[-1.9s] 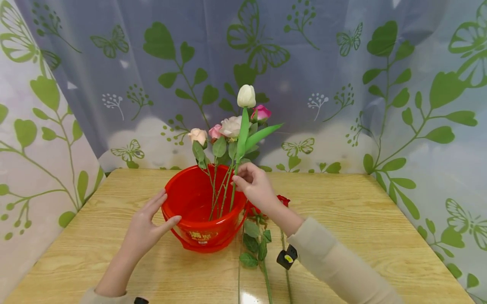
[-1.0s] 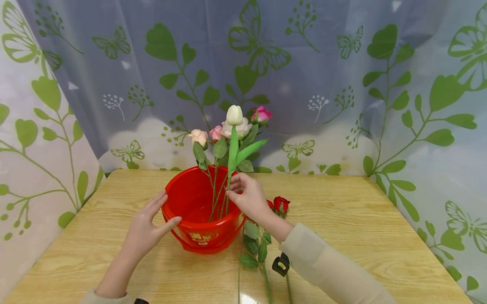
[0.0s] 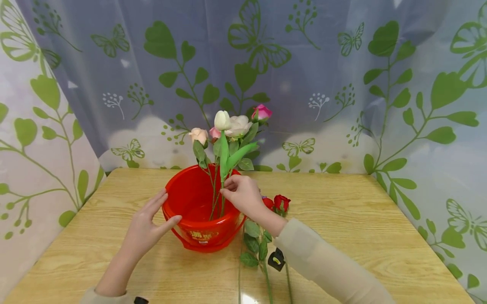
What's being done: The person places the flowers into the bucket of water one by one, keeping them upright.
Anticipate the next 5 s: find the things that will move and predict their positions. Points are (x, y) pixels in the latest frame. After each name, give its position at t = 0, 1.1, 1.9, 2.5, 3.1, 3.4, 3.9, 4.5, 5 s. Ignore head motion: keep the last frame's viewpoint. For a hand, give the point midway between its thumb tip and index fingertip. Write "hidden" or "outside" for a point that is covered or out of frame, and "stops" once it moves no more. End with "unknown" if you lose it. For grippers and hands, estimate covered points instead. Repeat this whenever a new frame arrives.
white tulip with green leaves: (224, 165) (211, 171) stops
right hand: (223, 188) (217, 189) (218, 190) (224, 192) (237, 197) (246, 201) (262, 208) (274, 219) (280, 230)

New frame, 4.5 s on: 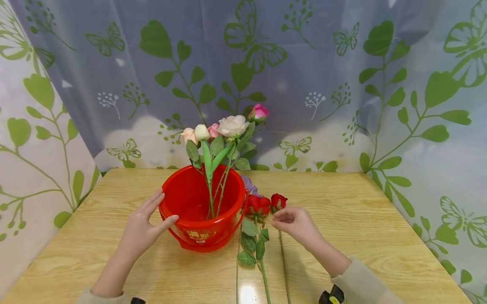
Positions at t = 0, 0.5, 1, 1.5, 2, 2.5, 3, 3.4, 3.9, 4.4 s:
red rosebud on a bare stem: (282, 243) (282, 243) (282, 243) (282, 243) (282, 243) (281, 242) (280, 242) (282, 240) (287, 226) (288, 209)
right hand: (271, 218) (277, 228) (279, 237) (280, 240) (281, 239) (276, 239) (277, 239) (279, 236) (284, 223) (284, 207)

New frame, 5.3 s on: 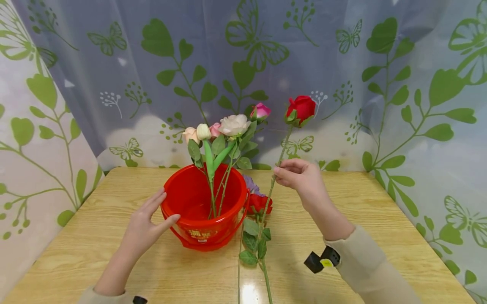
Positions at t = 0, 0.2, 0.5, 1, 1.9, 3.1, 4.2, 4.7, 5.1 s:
red rosebud on a bare stem: (275, 171) (273, 160) (270, 149) (259, 146) (236, 168) (224, 177) stops
right hand: (274, 167) (271, 156) (270, 144) (259, 142) (236, 166) (223, 176) (251, 195) (261, 224) (265, 243)

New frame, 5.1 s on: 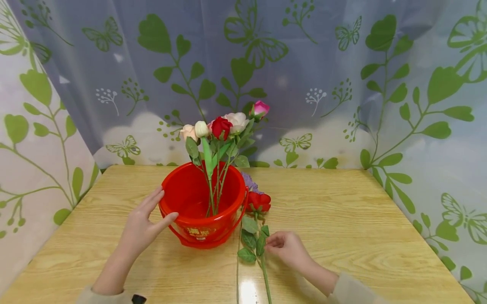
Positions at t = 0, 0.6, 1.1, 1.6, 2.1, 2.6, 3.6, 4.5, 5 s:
open red rose with leafy stem: (256, 242) (256, 242) (256, 243) (256, 243) (261, 238) (270, 220) (263, 168) (251, 129) (233, 148)
right hand: (263, 241) (264, 254) (261, 256) (260, 257) (263, 252) (269, 236) (260, 189) (245, 145) (229, 162)

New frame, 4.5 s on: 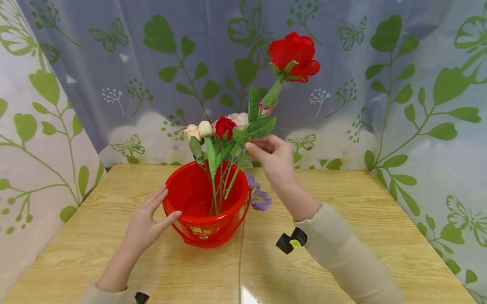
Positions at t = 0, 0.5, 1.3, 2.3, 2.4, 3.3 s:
open red rose with leafy stem: (254, 129) (236, 147) (210, 168) (190, 174) stops
right hand: (248, 145) (233, 162) (214, 189) (213, 190) (215, 191) (249, 208)

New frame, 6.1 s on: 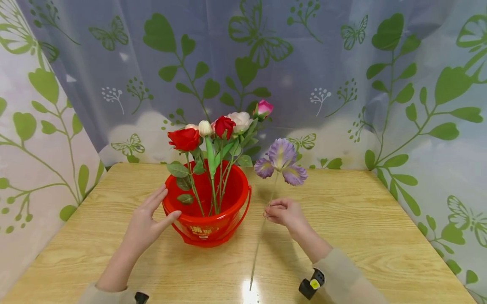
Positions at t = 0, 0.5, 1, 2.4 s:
purple iris on a thin stem: (270, 201) (283, 167) (269, 140) (233, 169)
right hand: (266, 205) (273, 179) (261, 148) (235, 172)

